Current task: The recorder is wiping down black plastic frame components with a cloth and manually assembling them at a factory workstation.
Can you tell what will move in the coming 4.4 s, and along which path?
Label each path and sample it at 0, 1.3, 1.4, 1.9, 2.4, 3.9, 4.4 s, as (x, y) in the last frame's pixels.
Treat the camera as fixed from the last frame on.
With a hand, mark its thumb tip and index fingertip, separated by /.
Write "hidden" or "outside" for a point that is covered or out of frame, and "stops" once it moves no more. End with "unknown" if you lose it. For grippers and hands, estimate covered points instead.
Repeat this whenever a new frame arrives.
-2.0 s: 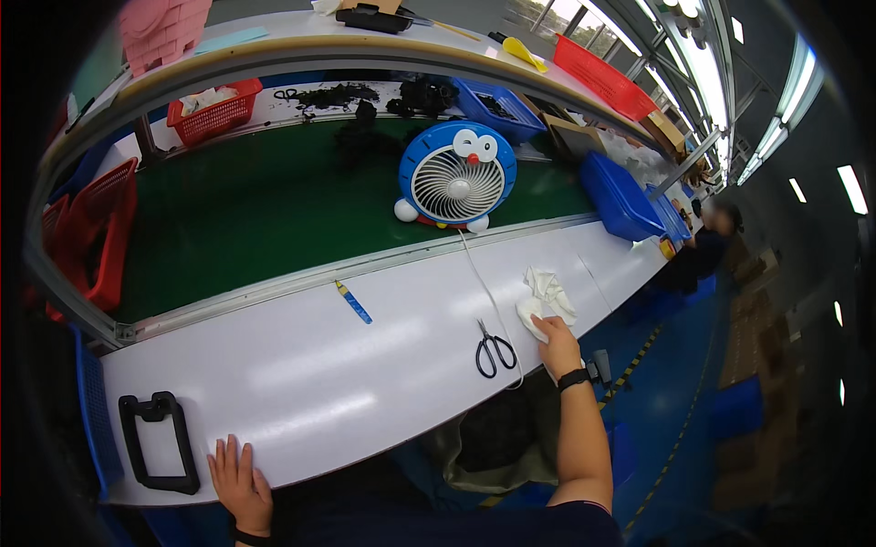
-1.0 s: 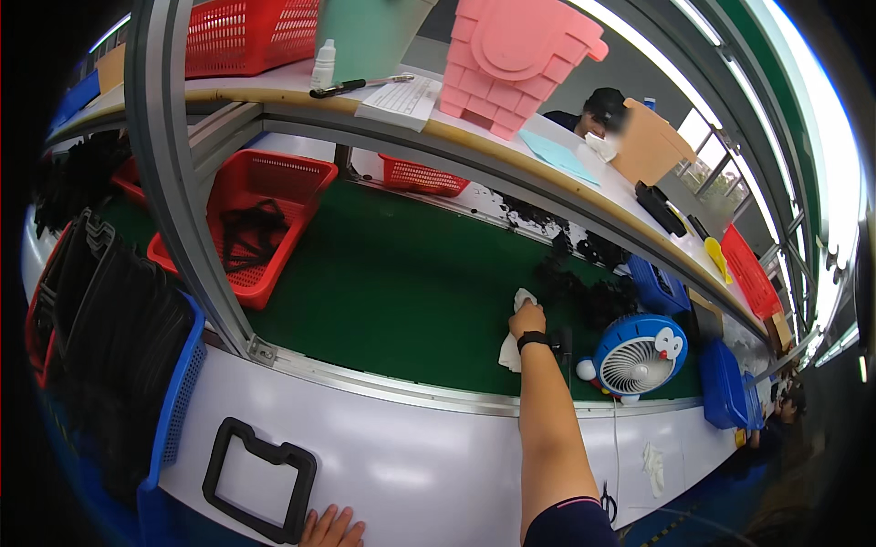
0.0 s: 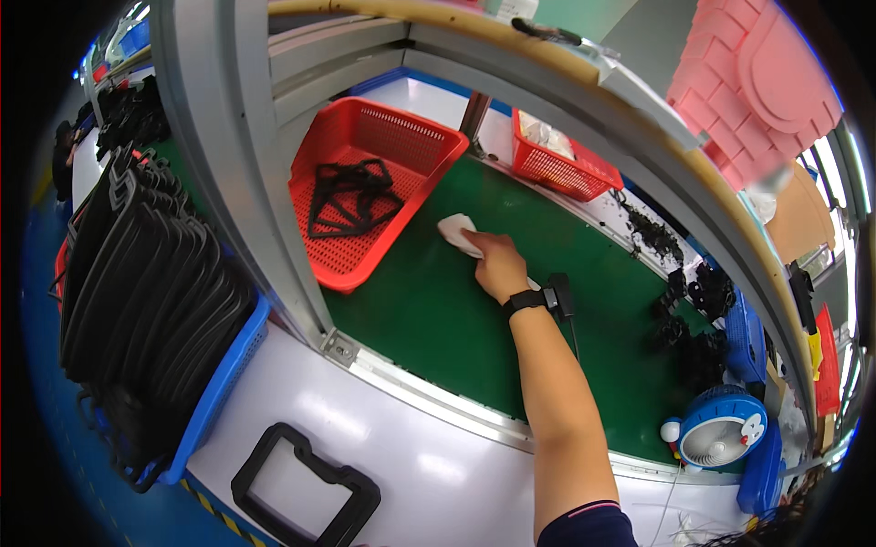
white wiping cloth: (465, 238) (412, 416) (425, 481) (551, 423) outside outside (383, 378)
stack of black plastic frames: (305, 492) (296, 490) (292, 494) (310, 471) (307, 480) (250, 518) outside
left hand: outside outside outside (291, 525)/(290, 519) outside/(341, 520) outside unknown
right hand: (485, 255)/(465, 230) (448, 469)/(410, 442) (460, 527)/(423, 507) (560, 469)/(561, 439) outside outside (392, 433)/(384, 400)

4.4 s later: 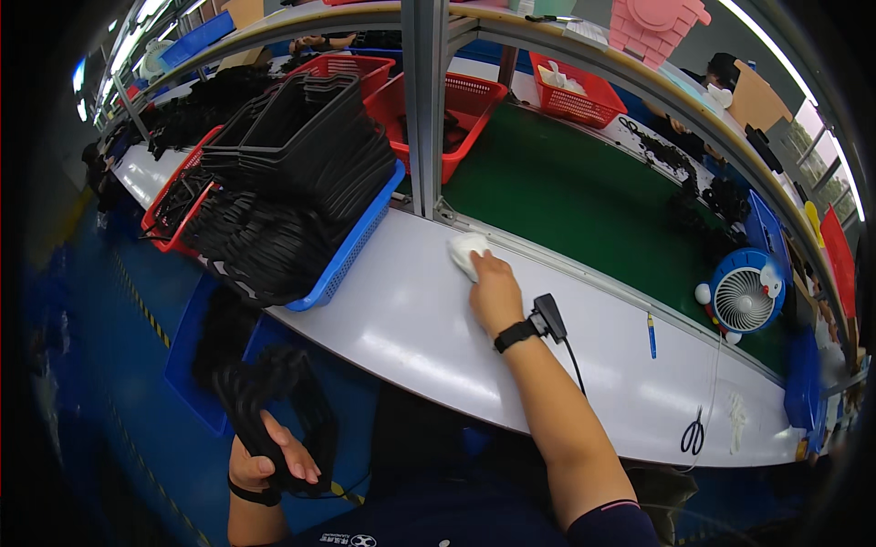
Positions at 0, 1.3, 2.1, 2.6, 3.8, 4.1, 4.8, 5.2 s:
white wiping cloth: (468, 254) (663, 481) (622, 393) (650, 395) (694, 438) (696, 512) (714, 478) (701, 403)
stack of black plastic frames: (278, 417) (415, 379) (460, 349) hidden (474, 351) (444, 339) (451, 342) (520, 353)
black scissors: (694, 433) (694, 433) (688, 361) (683, 332) stops
left hand: (266, 466)/(275, 434) (388, 380)/(405, 342) (445, 348)/(459, 320) unknown
right hand: (482, 281)/(474, 255) (672, 484)/(688, 459) (676, 376)/(688, 367) (652, 408)/(662, 385) (700, 444)/(693, 432) (705, 513)/(702, 509) (717, 486)/(733, 463) (616, 402)/(640, 362)

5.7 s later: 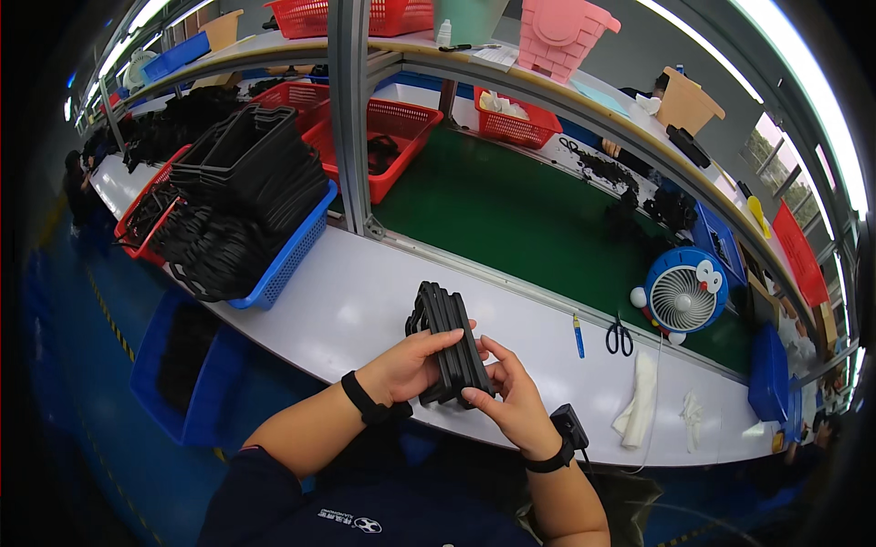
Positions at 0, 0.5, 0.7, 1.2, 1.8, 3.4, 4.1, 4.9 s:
left hand: (456, 331)/(475, 324) (459, 350)/(475, 342) (457, 349)/(474, 341) (464, 352)/(474, 345) (463, 353)/(469, 353) (463, 356)/(470, 351) (451, 420)/(472, 382) (419, 286)/(485, 323)
right hand: (464, 393)/(481, 340) (467, 376)/(473, 336) (468, 377)/(480, 336) (468, 375)/(474, 338) (480, 374)/(472, 366) (475, 396)/(481, 364) (457, 397)/(465, 348) (439, 484)/(429, 436)

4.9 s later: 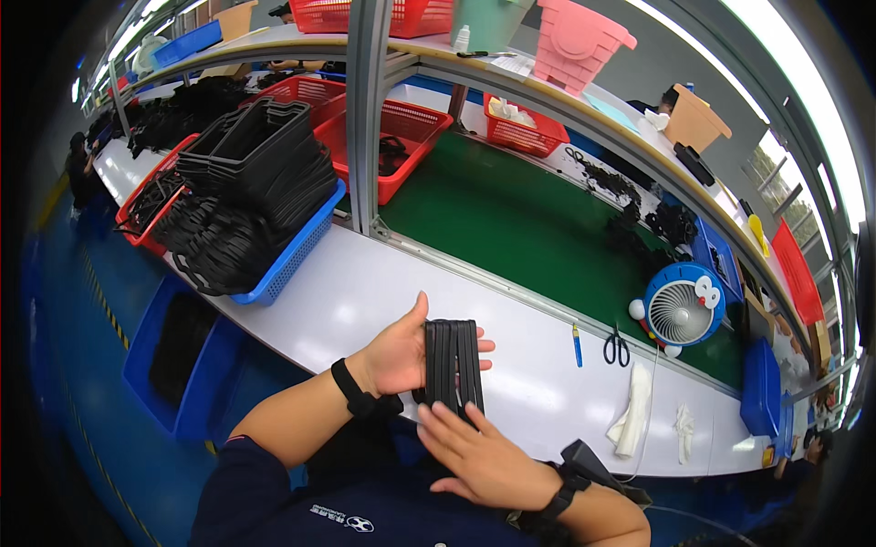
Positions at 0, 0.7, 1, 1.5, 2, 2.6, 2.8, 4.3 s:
stack of black plastic frames: (452, 366) (449, 352) (448, 347) (449, 326) (444, 345) (447, 361) (452, 358) (450, 352)
left hand: (424, 290)/(488, 329) (416, 274)/(474, 303) (421, 277)/(472, 303) (458, 369)/(469, 371) (400, 261)/(480, 301) (407, 274)/(483, 312) (420, 278)/(481, 310) (432, 319)/(479, 332)
right hand: (437, 487)/(429, 439) (439, 461)/(436, 443) (456, 405)/(468, 367) (472, 367)/(480, 330) (430, 492)/(428, 476) (453, 461)/(456, 440) (451, 421)/(472, 372) (498, 373)/(508, 388)

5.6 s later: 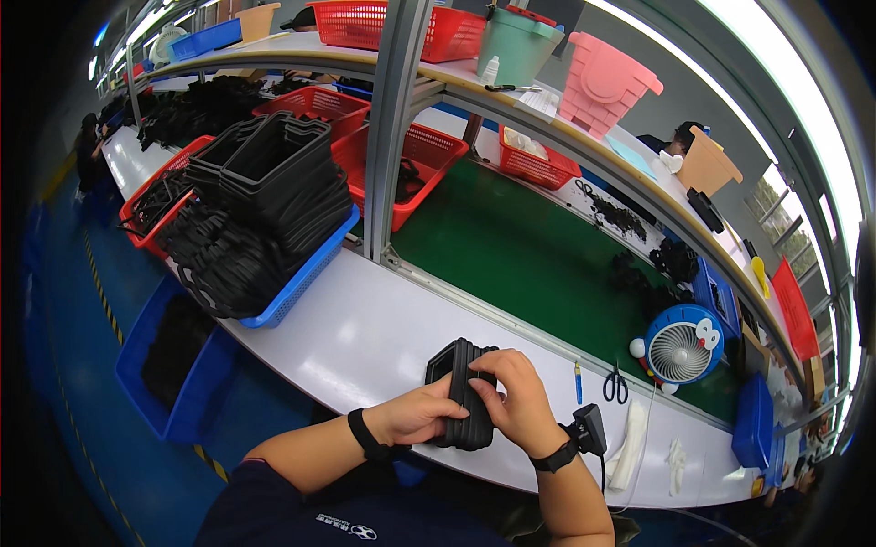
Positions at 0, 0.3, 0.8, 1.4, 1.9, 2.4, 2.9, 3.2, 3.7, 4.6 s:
stack of black plastic frames: (461, 392) (458, 393) (466, 398) (453, 402) (455, 402) (462, 399) (456, 393) (457, 395) (466, 414) (461, 423)
left hand: (466, 411)/(483, 372) (479, 415)/(491, 379) (476, 423)/(490, 368) (477, 438)/(489, 386) (477, 442)/(493, 384) (464, 430)/(478, 370) (453, 382)/(480, 375) (455, 469)/(481, 430) (454, 342)/(505, 369) (444, 357)/(495, 383)
right hand: (474, 386)/(474, 371) (458, 378)/(475, 371) (499, 356)/(502, 365) (459, 381)/(464, 362) (504, 356)/(501, 357) (511, 402)/(552, 352) (452, 465)/(495, 387) (453, 452)/(478, 390) (484, 412)/(488, 355) (479, 422)/(486, 399)

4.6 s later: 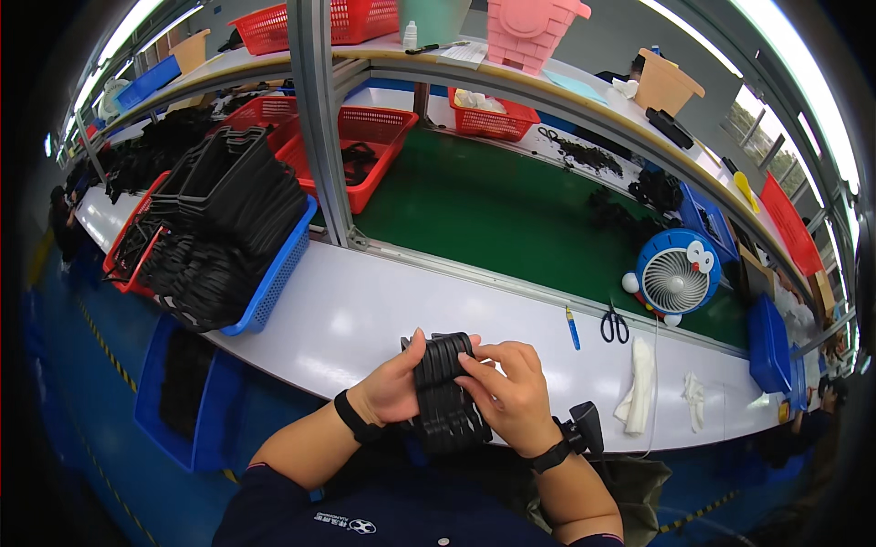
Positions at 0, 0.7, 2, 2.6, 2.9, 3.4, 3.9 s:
left hand: (415, 325)/(476, 342) (402, 311)/(461, 318) (432, 362)/(476, 337) (476, 410)/(491, 382) (491, 416)/(502, 395) (494, 412)/(508, 360) (491, 436)/(508, 408)
right hand: (465, 385)/(464, 360) (496, 462)/(505, 465) (476, 379)/(476, 371) (482, 380)/(477, 362) (497, 384)/(492, 371) (464, 454)/(452, 439) (461, 435)/(449, 403)

